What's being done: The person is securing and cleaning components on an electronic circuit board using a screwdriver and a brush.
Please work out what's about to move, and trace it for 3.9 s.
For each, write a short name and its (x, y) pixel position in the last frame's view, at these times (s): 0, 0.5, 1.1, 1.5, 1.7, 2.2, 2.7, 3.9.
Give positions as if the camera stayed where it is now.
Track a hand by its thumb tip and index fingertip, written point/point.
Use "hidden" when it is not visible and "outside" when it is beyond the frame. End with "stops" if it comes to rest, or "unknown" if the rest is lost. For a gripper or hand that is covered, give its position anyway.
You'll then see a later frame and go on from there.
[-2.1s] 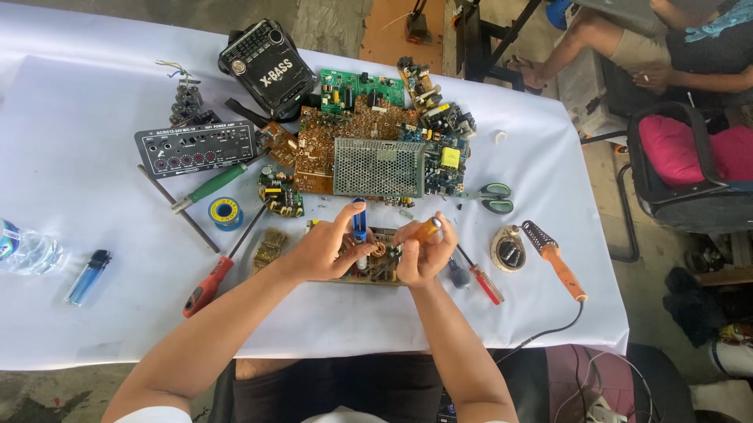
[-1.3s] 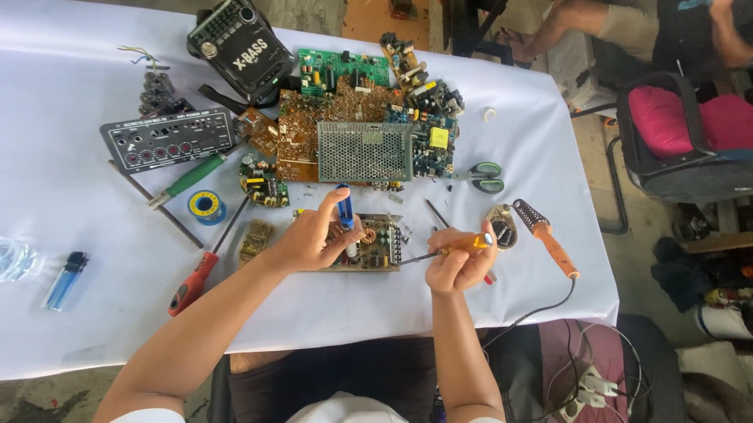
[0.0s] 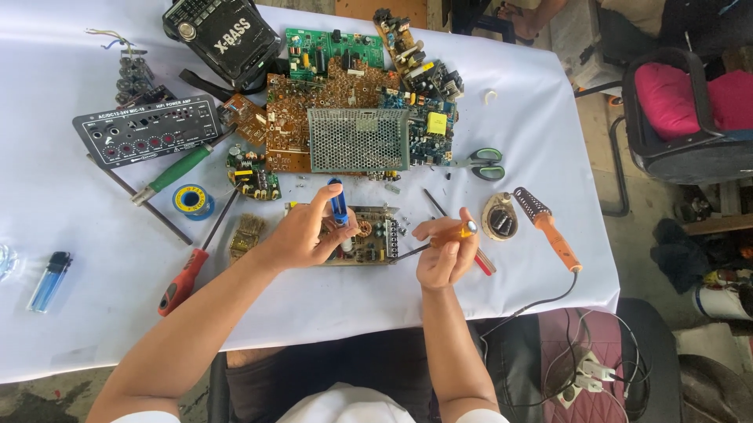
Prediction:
right hand: (460, 246)/(464, 213) (434, 239)/(466, 220) (433, 237)/(473, 216) (442, 236)/(476, 214) (441, 237)/(482, 216) (449, 242)/(480, 215) (459, 247)/(495, 225) (459, 248)/(491, 223)

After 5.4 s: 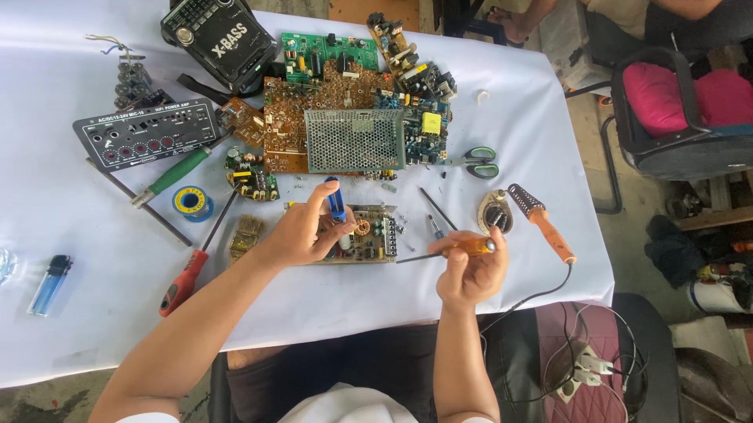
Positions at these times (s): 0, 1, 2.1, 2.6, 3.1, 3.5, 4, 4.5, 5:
screwdriver with amber handle: (456, 249) (433, 241) (424, 239) (422, 231) (429, 244) (430, 243) (430, 245) (430, 241) (429, 236)
right hand: (462, 250)/(496, 228) (455, 242)/(452, 213) (434, 225)/(433, 220) (437, 215)/(430, 209) (453, 251)/(440, 240) (449, 246)/(443, 240) (464, 245)/(450, 245) (466, 238)/(448, 228) (451, 233)/(444, 215)

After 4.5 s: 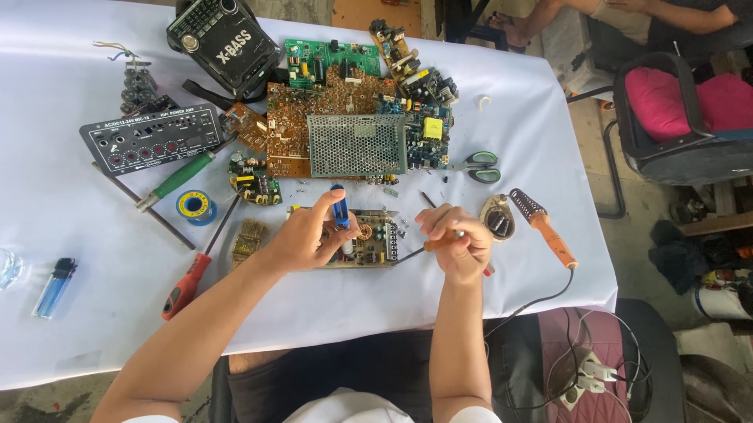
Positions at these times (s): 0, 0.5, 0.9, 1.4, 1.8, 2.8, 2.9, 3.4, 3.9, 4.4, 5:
blue desoldering pump: (341, 215) (342, 215) (342, 215) (343, 215) (342, 215) (290, 194) (283, 192) (303, 186) (302, 185) (302, 189) (287, 193)
screwdriver with amber handle: (432, 244) (430, 240) (431, 242) (432, 244) (431, 245) (431, 247) (432, 247) (434, 246) (434, 245) (437, 246) (428, 229)
left hand: (355, 233)/(347, 195) (355, 234)/(349, 195) (352, 233)/(345, 197) (350, 234)/(344, 197) (352, 233)/(347, 197) (314, 201)/(287, 162) (304, 193)/(279, 169) (306, 195)/(324, 180) (311, 188)/(314, 173) (315, 192)/(314, 180) (307, 189)/(291, 174)
right hand: (467, 242)/(449, 232) (453, 237)/(445, 219) (449, 243)/(453, 236) (453, 244)/(449, 237) (446, 245)/(445, 226) (434, 244)/(454, 232) (435, 244)/(455, 233) (440, 244)/(458, 232) (440, 243)/(458, 231) (441, 244)/(461, 229) (433, 232)/(462, 201)

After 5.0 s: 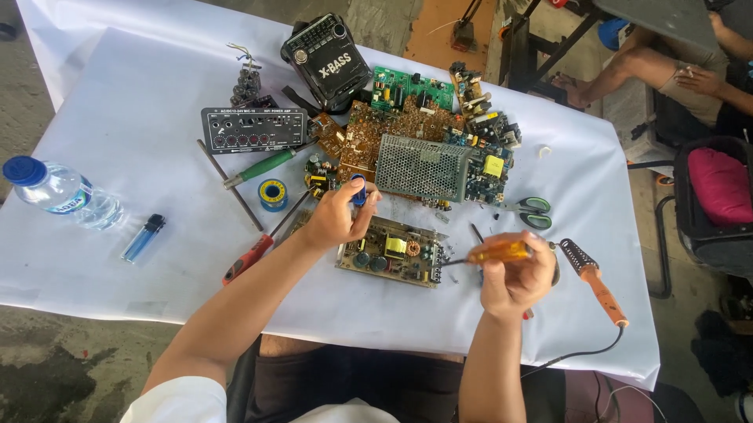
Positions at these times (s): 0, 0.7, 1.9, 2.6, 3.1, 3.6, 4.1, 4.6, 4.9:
blue desoldering pump: (358, 197) (371, 205) (369, 201) stops
screwdriver with amber handle: (486, 255) (464, 223) (387, 250) (371, 242) (371, 241) (375, 238) (382, 235) (376, 238) (373, 245)
left hand: (374, 198)/(366, 180) (382, 210)/(386, 184) (380, 201)/(381, 186) (378, 200)/(372, 168) (376, 199)/(378, 174) stops
right hand: (490, 259)/(525, 234) (509, 227)/(534, 202) (403, 262)/(415, 239) (372, 251)/(384, 231) (365, 250)/(386, 228) (364, 247)/(392, 221) (371, 246)/(405, 218) (368, 248)/(398, 222) (370, 253)/(387, 233)

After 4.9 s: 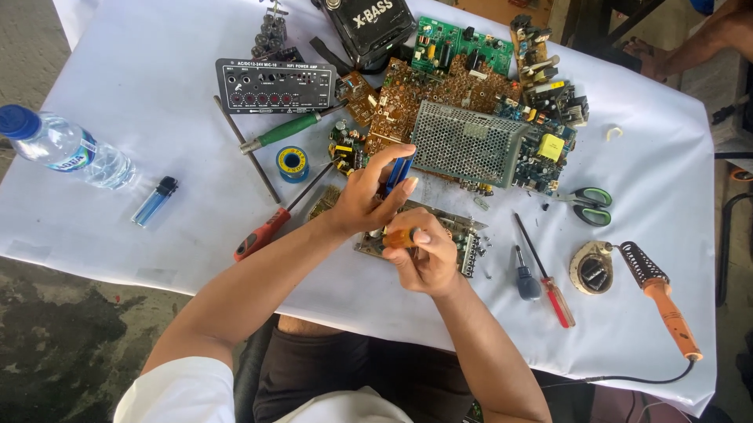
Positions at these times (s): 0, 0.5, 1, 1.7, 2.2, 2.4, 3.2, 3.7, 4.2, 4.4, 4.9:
blue desoldering pump: (395, 179) (394, 175) (397, 170) (387, 169) (392, 174) (385, 165) (392, 166) (395, 173) (394, 166) stops
left hand: (408, 181)/(411, 147) (403, 177)/(409, 150) (403, 174)/(411, 147) (392, 174)/(398, 144) (402, 177)/(406, 147) (386, 171)/(393, 141) (387, 170)/(399, 141) (392, 176)/(406, 151) (391, 173)/(403, 141) stops
right hand: (392, 247)/(414, 228) (385, 247)/(420, 231) (394, 244)/(429, 232) (401, 249)/(434, 239) (401, 252)/(425, 239) (410, 246)/(414, 233) (415, 248)/(416, 232) (400, 246)/(416, 229) (407, 245)/(412, 233) (395, 249)/(417, 237) (391, 249)/(413, 233)

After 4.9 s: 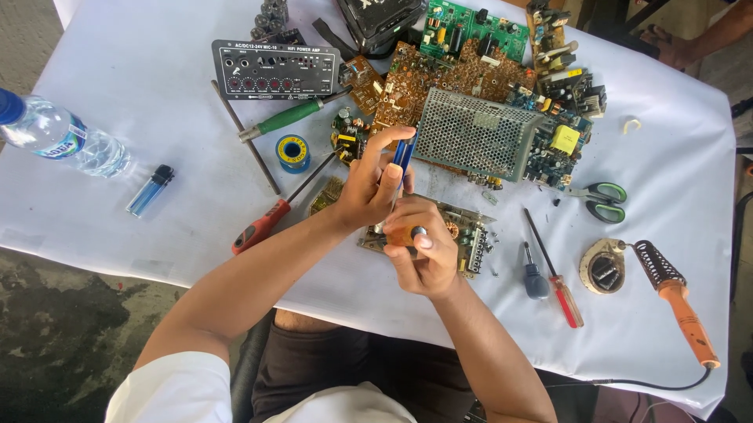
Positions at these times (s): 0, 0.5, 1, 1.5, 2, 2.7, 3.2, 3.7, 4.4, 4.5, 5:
screwdriver with amber handle: (400, 237) (400, 241) (398, 230) (398, 233) (407, 233) (411, 223) (420, 211) (412, 219) (420, 223) (411, 227) (408, 229)
left hand: (396, 168)/(411, 132) (396, 169)/(412, 134) (400, 168)/(412, 130) (400, 166)/(411, 131) (403, 168)/(414, 132) (403, 167)/(413, 132) (403, 164)/(413, 129) (403, 165)/(413, 131) (404, 166)/(414, 131) (403, 165)/(414, 133) (402, 171)/(414, 156)
right hand: (393, 249)/(417, 234) (375, 258)/(422, 238) (393, 240)/(417, 221) (390, 244)/(421, 224) (405, 243)/(438, 226) (409, 233)/(442, 213) (425, 223)/(452, 191) (403, 227)/(437, 203) (413, 232)/(453, 215) (404, 235)/(439, 219) (402, 236)/(436, 225)

